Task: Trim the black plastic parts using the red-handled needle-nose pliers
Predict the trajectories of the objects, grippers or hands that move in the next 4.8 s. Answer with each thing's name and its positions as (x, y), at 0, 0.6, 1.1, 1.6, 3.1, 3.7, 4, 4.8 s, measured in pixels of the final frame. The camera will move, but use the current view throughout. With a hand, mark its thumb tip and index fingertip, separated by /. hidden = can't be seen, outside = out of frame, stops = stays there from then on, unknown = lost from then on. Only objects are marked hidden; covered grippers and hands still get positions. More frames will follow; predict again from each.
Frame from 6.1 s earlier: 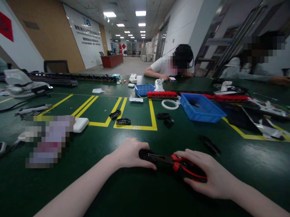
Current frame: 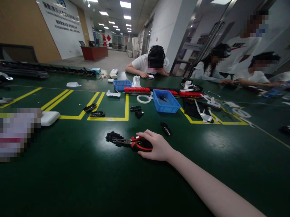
right hand: (140, 153)/(136, 134) (140, 153)/(137, 134) (143, 152)/(137, 133) (145, 149)/(138, 130) (142, 148)/(139, 134) (142, 149)/(137, 134) (141, 146)/(135, 129) (140, 149)/(137, 136)

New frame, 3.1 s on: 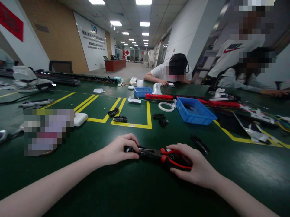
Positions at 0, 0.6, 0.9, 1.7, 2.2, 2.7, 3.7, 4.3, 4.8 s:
right hand: (172, 168)/(166, 148) (171, 169)/(165, 147) (170, 164)/(162, 142) (169, 168)/(165, 151) (169, 166)/(166, 152) (169, 165)/(165, 149) (169, 164)/(167, 151) stops

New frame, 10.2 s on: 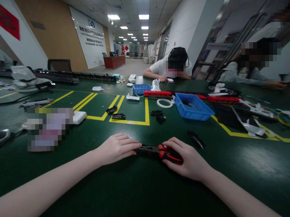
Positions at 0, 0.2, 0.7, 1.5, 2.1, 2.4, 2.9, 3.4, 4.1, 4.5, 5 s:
left hand: (135, 152)/(141, 145) (135, 152)/(141, 146) (135, 152)/(140, 148) (135, 152)/(138, 150) (134, 152)/(138, 149) (133, 152)/(136, 150) (134, 152)/(136, 149) (134, 152)/(135, 149) (135, 150)/(139, 146) stops

